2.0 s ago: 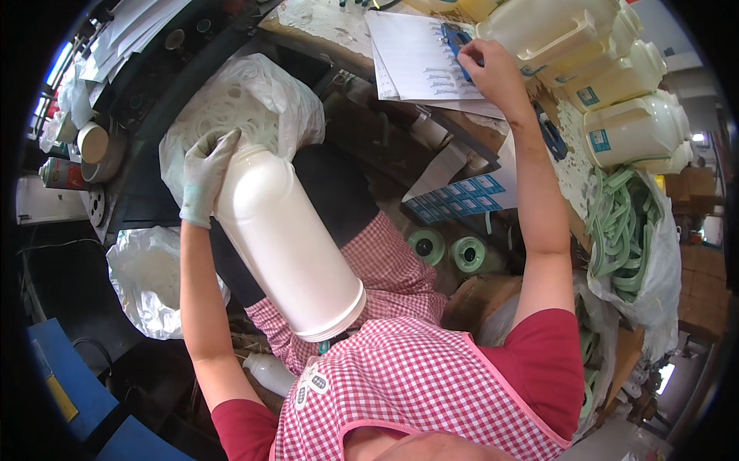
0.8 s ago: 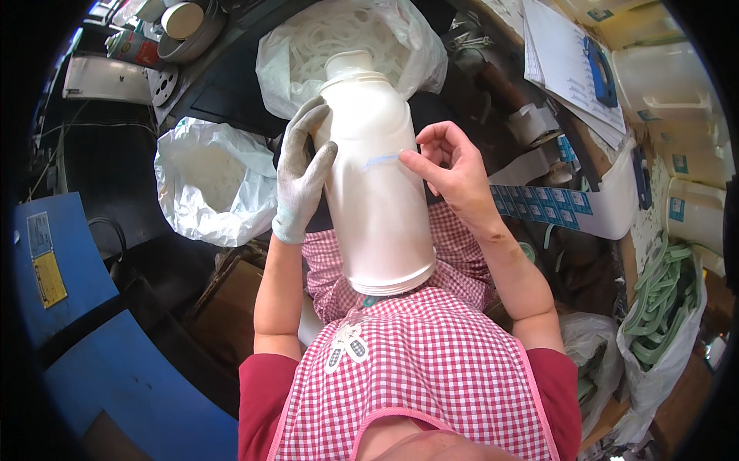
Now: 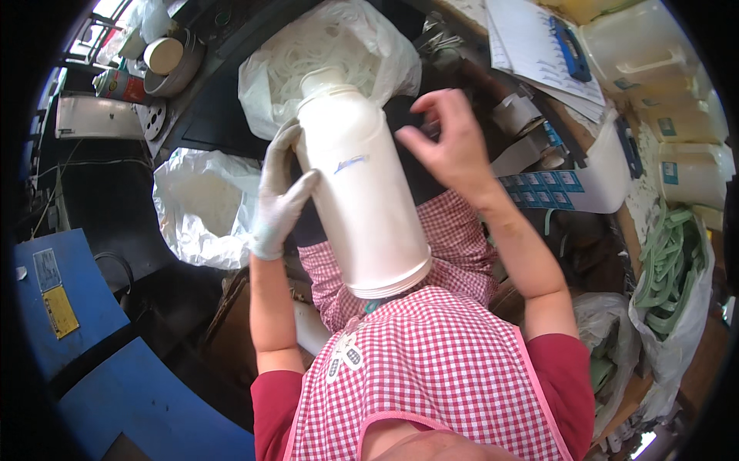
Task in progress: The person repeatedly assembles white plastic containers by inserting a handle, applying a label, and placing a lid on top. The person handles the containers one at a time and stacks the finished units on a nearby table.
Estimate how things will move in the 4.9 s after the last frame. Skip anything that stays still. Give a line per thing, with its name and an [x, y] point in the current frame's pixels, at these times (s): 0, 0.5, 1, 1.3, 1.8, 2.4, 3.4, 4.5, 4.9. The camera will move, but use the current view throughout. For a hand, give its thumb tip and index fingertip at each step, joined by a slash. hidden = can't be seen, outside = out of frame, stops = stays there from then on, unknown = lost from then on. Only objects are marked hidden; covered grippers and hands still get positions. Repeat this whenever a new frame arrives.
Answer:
cream plastic jug: [360, 184] [331, 201] [257, 90] [219, 82] hidden hidden hidden hidden hidden
cream plastic jug: hidden hidden hidden hidden [509, 130] [353, 103] [428, 225] [366, 220] [350, 214]
green plastic handle: hidden hidden hidden hidden hidden hidden [651, 235] [529, 43] [353, 35]
black utility knife: [430, 129] [545, 51] stops
small clear logo sticker: [351, 163] [321, 252] hidden hidden hidden hidden hidden hidden hidden
left hand: [317, 178]/[297, 133] [229, 74]/[226, 58] [238, 254]/[269, 188] [209, 262]/[265, 184] unknown
right hand: [400, 130]/[423, 103] [475, 161]/[479, 202] outside unknown

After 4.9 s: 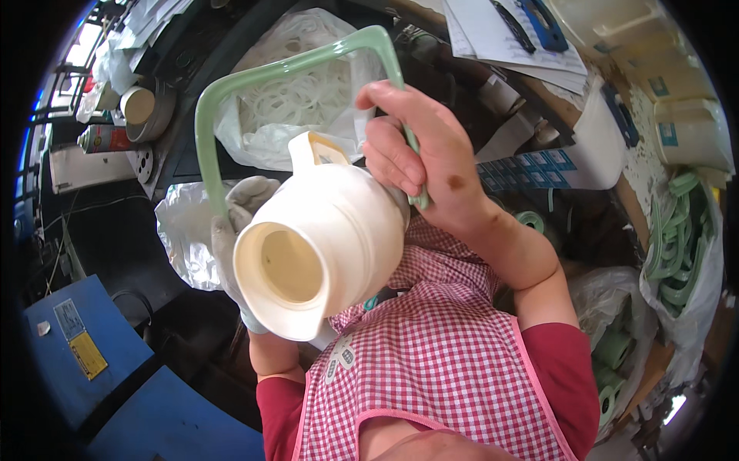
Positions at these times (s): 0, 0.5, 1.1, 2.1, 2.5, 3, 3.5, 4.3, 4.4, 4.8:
cream plastic jug: [323, 240] [325, 239] [385, 238] [558, 81] [661, 52] [672, 80] stops
cream plastic jug: [316, 335] [316, 335] [316, 335] [316, 335] [339, 334] [346, 336] [290, 370] [198, 335] [182, 331] [199, 292]
green plastic handle: [294, 63] [309, 84] [331, 118] [572, 48] hidden hidden hidden hidden hidden hidden
thin white plastic strip: hidden hidden hidden hidden [290, 305] [294, 308] [238, 418] outside hidden hidden
left hand: [214, 214]/[260, 184] [220, 223]/[260, 185] [301, 172]/[324, 157] [184, 292]/[187, 266] [312, 326]/[299, 330] [308, 306]/[299, 319] [285, 401]/[222, 351] [170, 409]/[118, 306] [153, 404]/[110, 329] [196, 320]/[143, 293]
right hand: [402, 90]/[351, 116] [385, 123]/[361, 126] [435, 130]/[406, 122] [606, 64]/[600, 56] unknown

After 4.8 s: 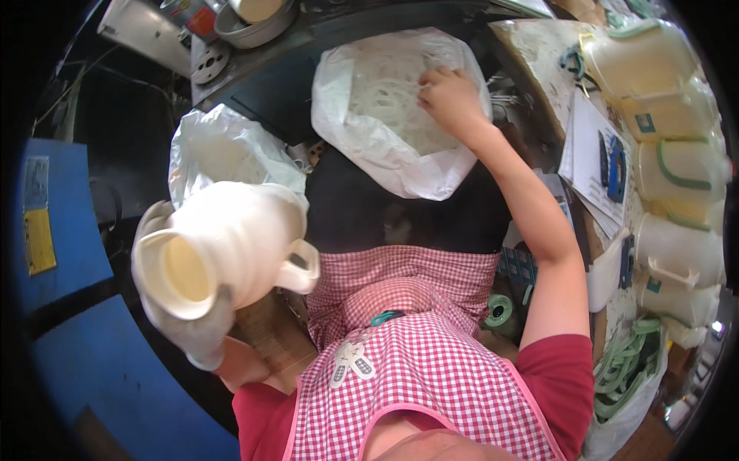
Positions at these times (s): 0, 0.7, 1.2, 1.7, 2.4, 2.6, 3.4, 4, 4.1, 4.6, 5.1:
cream plastic jug: [225, 248] [310, 234] [315, 310] [401, 233] [411, 245] [410, 246] [406, 244] [396, 254] [391, 254] [402, 227] [403, 232]
black utility knife: [603, 159] [603, 159] [603, 159] [603, 159] [603, 159] [603, 159] [603, 159] [603, 159] [603, 159] [591, 127] hidden
blue barcode label: hidden hidden hidden [564, 281] [518, 337] [509, 313] [412, 295] hidden hidden hidden hidden
left hand: [222, 285]/[159, 217] [381, 302]/[356, 249] [287, 261]/[241, 177] [374, 90]/[384, 91] [423, 161]/[420, 181] [420, 158]/[415, 192] [409, 166]/[420, 178] [335, 110]/[366, 63] [316, 140]/[386, 73] [415, 94]/[394, 97] [398, 99]/[389, 98]
right hand: [426, 104]/[428, 97] [374, 314]/[345, 294] [524, 294]/[528, 294] [568, 297]/[582, 299] [522, 339]/[525, 334] [510, 331]/[518, 321] [429, 298]/[431, 282] [473, 246]/[438, 268] [479, 230]/[447, 250] [593, 136]/[595, 133] [605, 186]/[608, 190]

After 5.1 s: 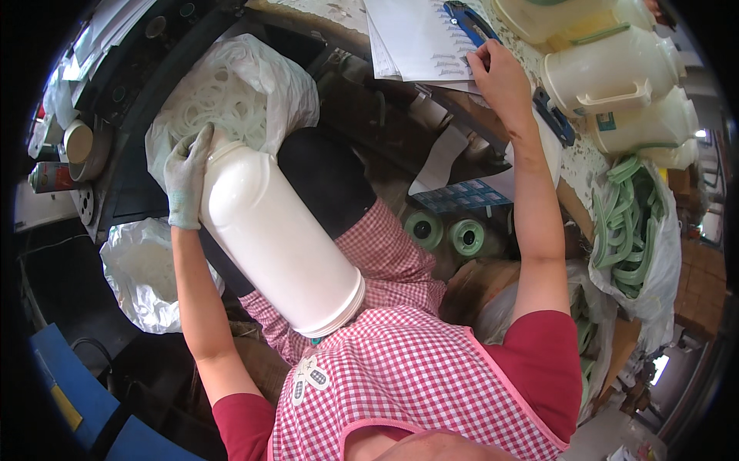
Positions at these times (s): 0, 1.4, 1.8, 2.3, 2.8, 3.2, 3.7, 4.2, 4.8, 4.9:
cream plastic jug: hidden hidden hidden hidden hidden hidden hidden [312, 216] [239, 143] [236, 157]
cream plastic jug: [281, 236] [271, 236] [272, 239] [278, 230] [231, 200] [255, 170] [100, 188] hidden hidden hidden
black utility knife: hidden [303, 168] [413, 72] [447, 9] [446, 29] stops
blue barcode label: hidden hidden hidden hidden hidden hidden hidden [293, 302] [225, 225] [228, 250]
left hand: [207, 131]/[208, 132] [245, 228]/[206, 187] [237, 232]/[207, 182] [208, 140]/[193, 139] [92, 349]/[61, 235] [230, 329]/[254, 261] [124, 335]/[157, 255] unknown
right hand: [469, 55]/[479, 56] [263, 205]/[292, 178] [373, 80]/[395, 68] [434, 0]/outside [423, 128]/[385, 130] outside unknown

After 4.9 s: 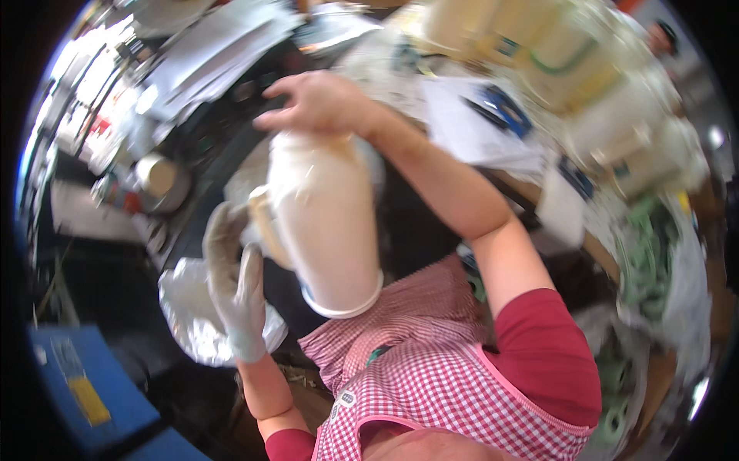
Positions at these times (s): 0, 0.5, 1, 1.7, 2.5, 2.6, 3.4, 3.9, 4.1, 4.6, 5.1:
cream plastic jug: [326, 221] [364, 298] [373, 303] [377, 309] [344, 328] [346, 332] [365, 338] [401, 313] [393, 329] [325, 325] [306, 260]
green plastic handle: hidden hidden [630, 247] [660, 203] [328, 194] [330, 190] [371, 211] [349, 222] [342, 211] [259, 114] [369, 253]
left hand: [261, 241]/[227, 201] [323, 288]/[307, 273] [336, 333]/[310, 286] [350, 349]/[341, 256] [270, 299]/[261, 268] [278, 300]/[271, 269] [308, 292]/[294, 251] [318, 258]/[332, 232] [318, 269]/[324, 241] [240, 271]/[254, 241] [242, 248]/[247, 227]
right hand: [265, 129]/[276, 96] [596, 241]/[601, 237] [630, 267]/[635, 274] [651, 245]/[652, 238] [389, 235]/[361, 221] [392, 240]/[367, 229] [414, 264]/[394, 256] [423, 226]/[402, 228] [437, 224]/[398, 231] [326, 209]/[322, 228] [272, 378]/[269, 352]

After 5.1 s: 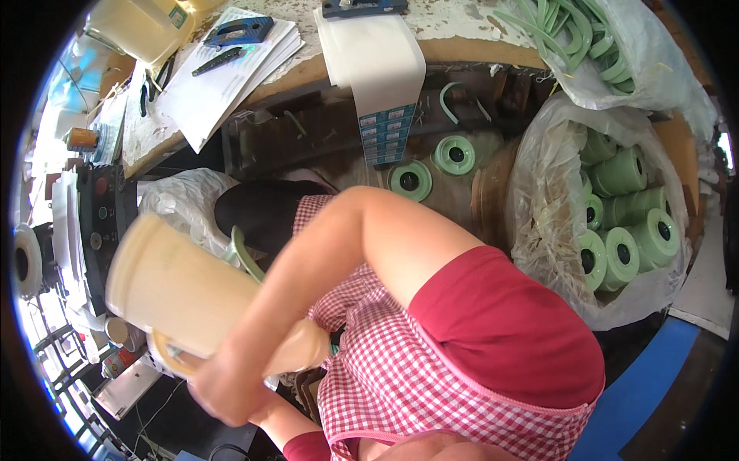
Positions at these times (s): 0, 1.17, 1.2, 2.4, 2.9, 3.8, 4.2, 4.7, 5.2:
cream plastic jug: [208, 302] [258, 328] [258, 328] [265, 321] [243, 353] [247, 349] [253, 324] [261, 293] [292, 300]
green plastic handle: [245, 254] [283, 275] [284, 274] [291, 280] [278, 332] [268, 305] [283, 285] [323, 283] hidden
green round lid: hidden [451, 198] [448, 199] [158, 300] [168, 319] [167, 318] [174, 284] [183, 249] [198, 254]
blue barcode label: hidden [216, 376] [215, 374] [225, 350] [228, 372] [225, 358] [223, 351] [216, 297] [236, 295]
left hand: [163, 336]/[159, 318] [192, 374]/[189, 351] [191, 372]/[189, 350] [169, 345]/[172, 323] [180, 388]/[151, 333] [210, 368]/[151, 334] [205, 320]/[156, 303] [159, 262]/[166, 251] [172, 268]/[182, 256]
right hand: [245, 405]/[229, 389] [425, 186]/[431, 174] [422, 186]/[429, 172] [166, 270]/[150, 249] [154, 253]/[148, 274] [221, 330]/[147, 287] [220, 297]/[163, 257] [200, 276]/[161, 232] [214, 281]/[175, 246]

